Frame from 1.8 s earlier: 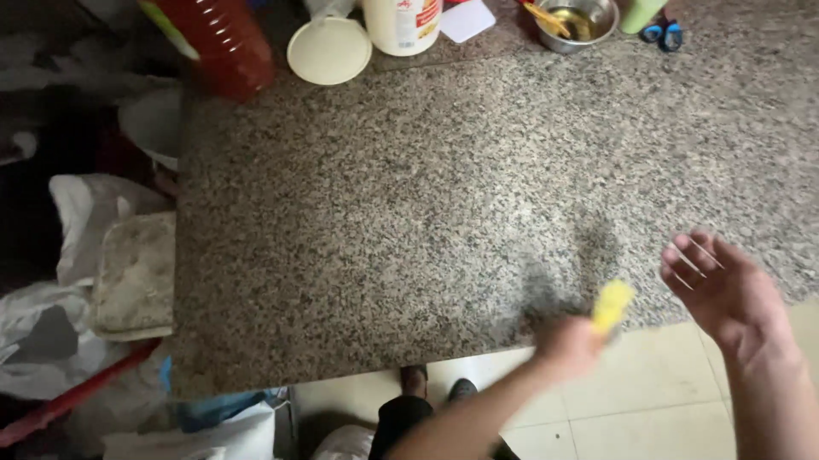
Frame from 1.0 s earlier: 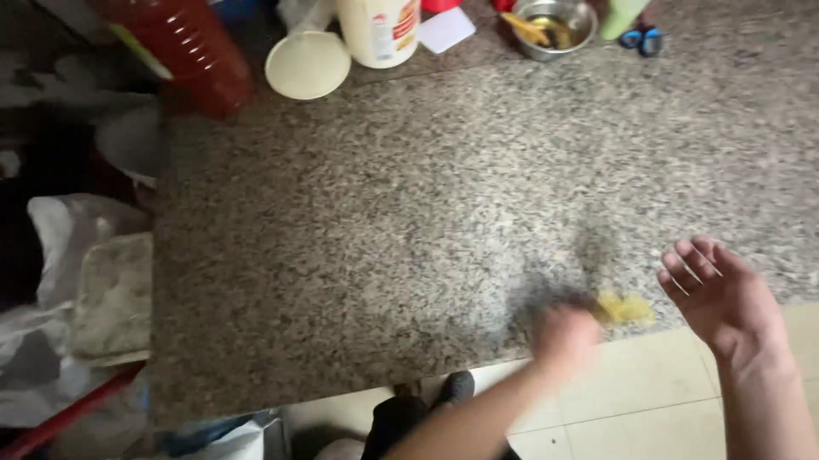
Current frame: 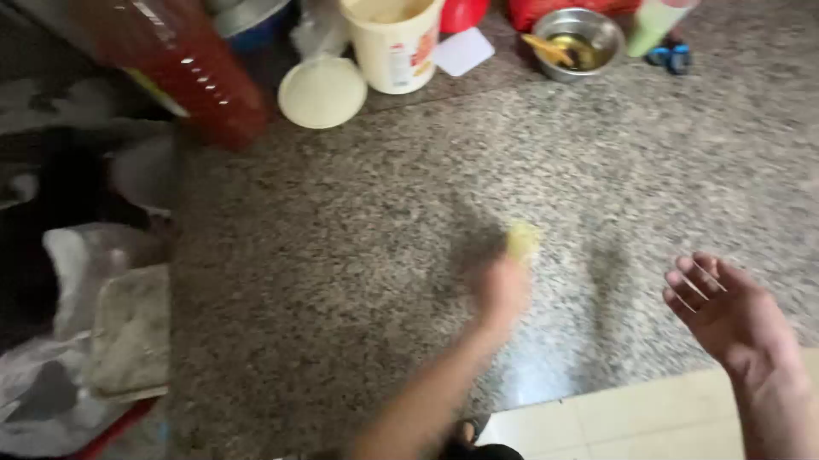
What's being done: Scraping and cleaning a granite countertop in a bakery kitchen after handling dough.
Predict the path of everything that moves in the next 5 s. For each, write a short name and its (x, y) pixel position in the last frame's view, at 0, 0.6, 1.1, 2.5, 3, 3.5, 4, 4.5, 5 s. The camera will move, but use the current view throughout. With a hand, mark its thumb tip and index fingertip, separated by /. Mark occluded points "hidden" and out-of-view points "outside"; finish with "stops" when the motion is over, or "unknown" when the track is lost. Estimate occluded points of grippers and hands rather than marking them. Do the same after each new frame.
yellow-handled metal scraper: (520, 247) (165, 233) (528, 219) (376, 162) (648, 305) (349, 127) (714, 352) (421, 116) (681, 292)
left hand: (510, 276)/(511, 280) (203, 238)/(189, 232) (521, 251)/(516, 257) (387, 180)/(386, 169) (631, 322)/(625, 325) (372, 138)/(364, 134) (681, 365)/(677, 370) (439, 136)/(437, 124) (674, 310)/(669, 305)
right hand: (722, 263)/(703, 260) (707, 278)/(687, 275) (747, 277)/(732, 277) (747, 324)/(726, 317) outside outside/(815, 373) outside outside outside

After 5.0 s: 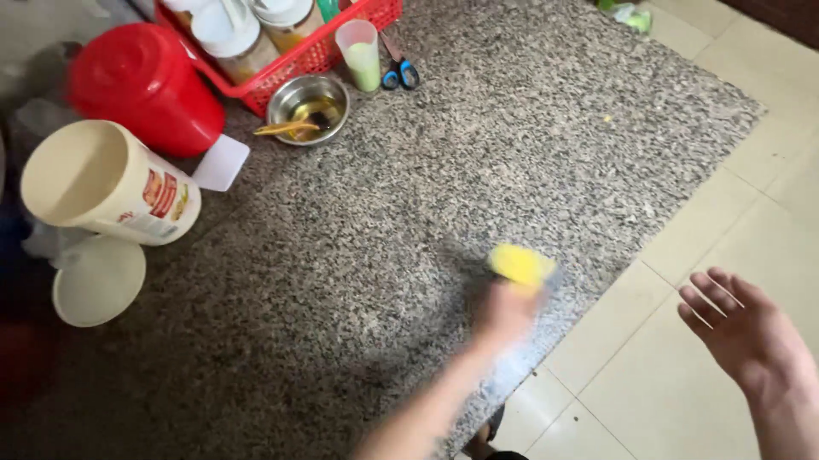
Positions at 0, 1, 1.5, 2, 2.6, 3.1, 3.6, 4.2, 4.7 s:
yellow-handled metal scraper: (526, 271) (495, 235) (273, 199) (546, 242) (455, 179) (422, 190) (321, 165) (365, 159) (520, 192)
left hand: (528, 292)/(524, 287) (492, 257)/(494, 257) (309, 207)/(307, 202) (548, 267)/(548, 260) (469, 209)/(474, 212) (437, 213)/(435, 211) (314, 179)/(314, 153) (363, 176)/(359, 182) (535, 216)/(528, 221)
right hand: (737, 276)/(713, 271) (766, 279)/(745, 274) (740, 272)/(719, 267) (798, 274)/(774, 266) (784, 262)/(763, 257) (801, 257)/(782, 255) (740, 227)/(720, 226) (721, 213)/(702, 213) (793, 229)/(770, 226)

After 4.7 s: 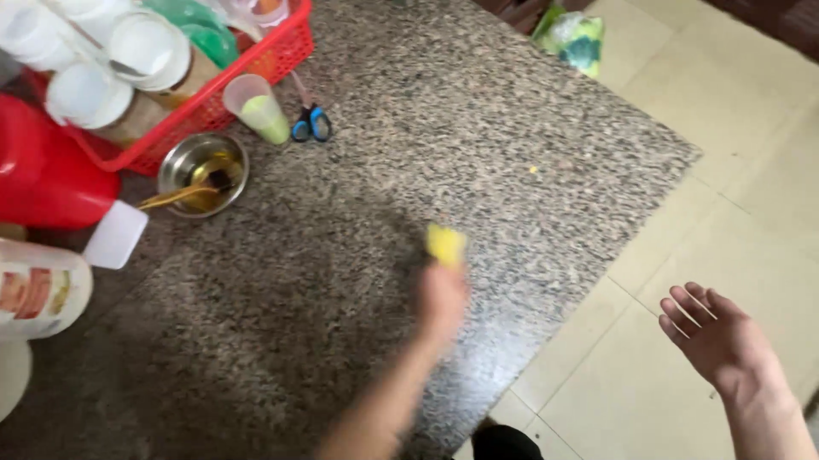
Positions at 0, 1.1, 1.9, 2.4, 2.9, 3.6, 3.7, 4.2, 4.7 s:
yellow-handled metal scraper: (447, 250) (172, 290) (566, 272) (253, 190) (628, 269) (544, 197) (672, 261) (286, 143) (454, 141)
left hand: (462, 277)/(455, 282) (196, 293)/(190, 292) (563, 300)/(554, 306) (276, 198)/(267, 196) (610, 285)/(608, 288) (537, 223)/(538, 232) (636, 272)/(633, 280) (306, 147)/(299, 155) (469, 169)/(468, 169)
right hand: (716, 295)/(695, 290) (731, 286)/(712, 282) (796, 308)/(768, 301) (783, 283)/(757, 274) (780, 232)/(753, 227) (778, 222)/(752, 220) (791, 212)/(761, 210) (776, 255)/(752, 253) (757, 257)/(731, 255)

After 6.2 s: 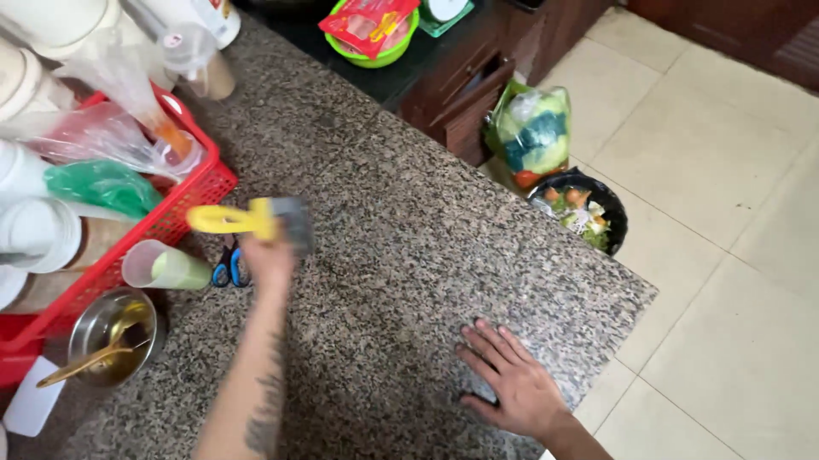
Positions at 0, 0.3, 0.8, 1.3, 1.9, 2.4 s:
yellow-handled metal scraper: (258, 221) (356, 207) (442, 224) (443, 207) (256, 178) (658, 303)
left hand: (289, 228)/(287, 226) (373, 234)/(375, 224) (457, 245)/(454, 237) (451, 234)/(455, 233) (289, 182)/(283, 183) (633, 314)/(631, 317)
right hand: (457, 398)/(456, 345) (452, 392)/(451, 340) (456, 378)/(459, 327) (458, 376)/(459, 330) (448, 379)/(454, 324) (457, 370)/(456, 320)

